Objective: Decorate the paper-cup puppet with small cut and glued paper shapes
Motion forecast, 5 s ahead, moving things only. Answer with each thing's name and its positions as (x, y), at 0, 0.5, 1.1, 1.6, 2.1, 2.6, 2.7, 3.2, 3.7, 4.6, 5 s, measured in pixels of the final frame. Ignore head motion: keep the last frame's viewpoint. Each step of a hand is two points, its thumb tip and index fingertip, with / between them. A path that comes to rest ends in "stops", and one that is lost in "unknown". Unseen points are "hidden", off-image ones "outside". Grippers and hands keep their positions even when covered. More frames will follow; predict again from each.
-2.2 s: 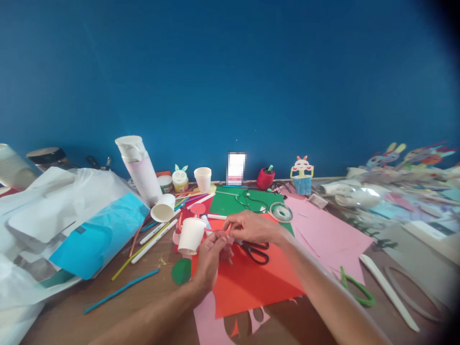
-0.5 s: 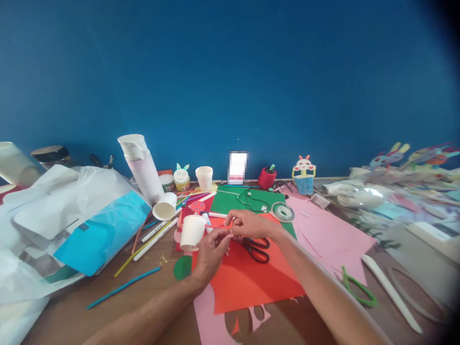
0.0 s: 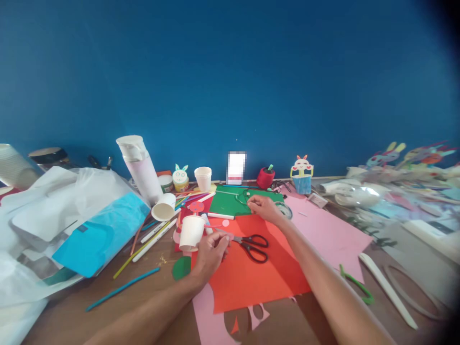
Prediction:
white glue stick: (206, 222) (206, 222) (206, 222) (206, 224) (224, 216) (248, 224) (246, 224) hidden hidden (240, 235) (237, 236)
black-handled scissors: (249, 244) (249, 244) (249, 244) (249, 244) (249, 244) (249, 244) (249, 244) (245, 228) (254, 217) (268, 226) (268, 226)
small pink paper circle: (227, 238) (234, 245) (238, 255) (238, 253) (232, 241) (234, 244) (235, 244) (234, 241) (234, 241) (237, 247) (238, 253)
left hand: (228, 236)/(231, 240) (232, 244)/(235, 251) (235, 253)/(243, 259) (234, 252)/(242, 257) (230, 241)/(232, 248) (232, 244)/(234, 249) (232, 243)/(235, 249) (231, 240)/(232, 247) (233, 240)/(233, 247) (235, 246)/(238, 253) (236, 252)/(238, 259)
right hand: (249, 204)/(247, 207) (226, 222)/(224, 222) (219, 242)/(210, 235) (219, 240)/(211, 233) (236, 216)/(232, 212) (253, 205)/(250, 212) (257, 208)/(252, 215) (248, 227)/(250, 223) (254, 218)/(257, 215) (245, 227)/(247, 237) (242, 233)/(238, 234)

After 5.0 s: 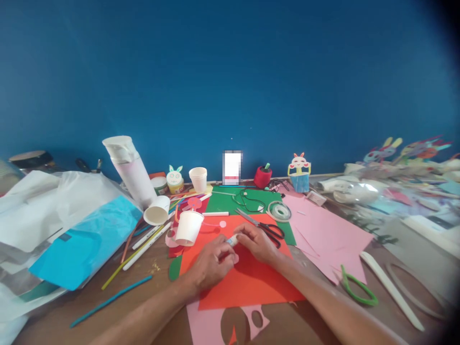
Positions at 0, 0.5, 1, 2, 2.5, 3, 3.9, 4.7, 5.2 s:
white glue stick: (233, 240) (234, 236) (224, 229) stops
small pink paper circle: (235, 258) (231, 256) (225, 240) hidden hidden hidden hidden hidden hidden
left hand: (233, 257)/(236, 264) (231, 254)/(230, 261) (225, 237)/(228, 242) stops
right hand: (239, 235)/(235, 236) (242, 231)/(239, 229) (239, 241)/(237, 235) (236, 243)/(235, 245) (233, 243)/(236, 240) stops

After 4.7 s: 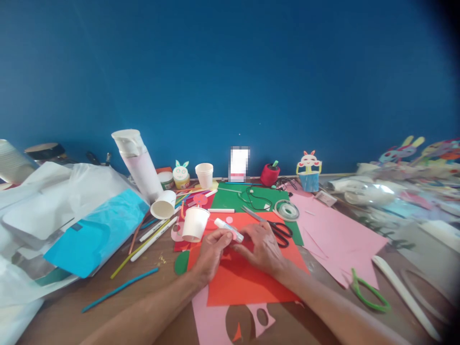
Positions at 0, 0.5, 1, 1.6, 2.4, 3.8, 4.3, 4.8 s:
white glue stick: (229, 229) (229, 229) (229, 229) (230, 228) (250, 229) (247, 232) stops
left hand: (232, 235)/(235, 238) (232, 235)/(235, 238) (232, 235)/(236, 238) (235, 237)/(237, 243) (234, 233)/(236, 238) (233, 245)/(242, 240) (230, 242)/(239, 235) (233, 233)/(239, 239)
right hand: (238, 242)/(242, 240) (238, 241)/(240, 241) (239, 240)/(240, 240) (242, 235)/(239, 226) (255, 230)/(248, 225) (251, 236)/(242, 228) stops

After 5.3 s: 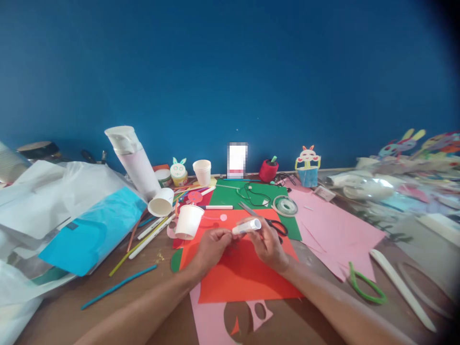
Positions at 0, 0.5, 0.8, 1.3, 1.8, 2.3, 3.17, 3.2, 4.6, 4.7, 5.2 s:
left hand: (233, 234)/(239, 240) (232, 232)/(239, 235) (233, 233)/(240, 233) (231, 233)/(239, 230) (231, 236)/(239, 228) (231, 236)/(238, 230) (231, 242)/(240, 226) (231, 242)/(241, 226) (231, 235)/(235, 225) (232, 238)/(237, 226) (233, 243)/(241, 225)
right hand: (250, 231)/(243, 225) (249, 232)/(242, 226) (249, 233)/(242, 225) (249, 234)/(241, 225) (248, 234)/(242, 224) (247, 236)/(240, 223) (245, 239)/(238, 227) (245, 239)/(238, 227) (246, 237)/(237, 226) stops

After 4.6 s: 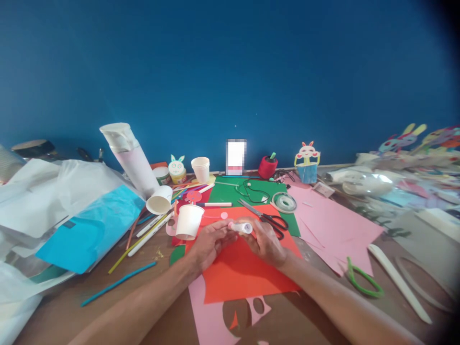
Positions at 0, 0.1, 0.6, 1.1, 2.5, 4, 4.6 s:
white glue stick: (241, 228) (241, 228) (242, 226) (244, 222) (240, 212) (225, 222) (225, 222)
left hand: (229, 232)/(234, 222) (230, 235)/(236, 223) (232, 240)/(239, 222) (230, 228)/(235, 226) (226, 235)/(229, 228) (225, 222)/(226, 217) (226, 223)/(227, 218)
right hand: (244, 234)/(236, 223) (243, 235)/(235, 224) (245, 232)/(237, 221) (248, 226)/(242, 218) (249, 219)/(249, 215) (237, 231)/(238, 236) (238, 228)/(241, 238)

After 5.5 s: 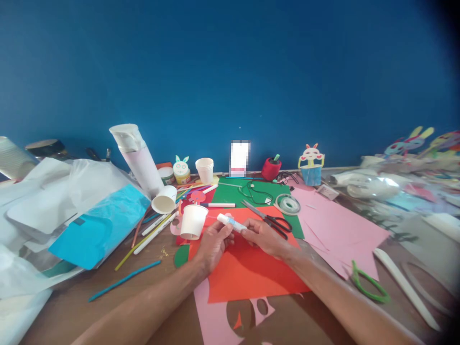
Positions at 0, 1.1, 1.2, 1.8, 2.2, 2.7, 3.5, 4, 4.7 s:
white glue stick: (231, 223) (231, 223) (231, 224) (232, 224) (233, 227) (234, 232) (239, 237) (237, 241) (252, 228)
small pink paper circle: hidden hidden hidden hidden (251, 223) (252, 218) (247, 219) (243, 225) (227, 221)
left hand: (232, 225)/(232, 217) (232, 225)/(232, 217) (232, 225)/(232, 217) (231, 224)/(232, 216) (230, 223)/(232, 224) (236, 230)/(235, 230) (240, 233)/(244, 243) (240, 233)/(240, 245) (226, 218)/(243, 227)
right hand: (241, 230)/(246, 237) (243, 224)/(246, 240) (242, 226)/(247, 238) (242, 227)/(248, 238) (255, 214)/(253, 220) (253, 218)/(251, 216) (250, 220)/(246, 216) (247, 226)/(242, 224) (256, 211)/(252, 210)

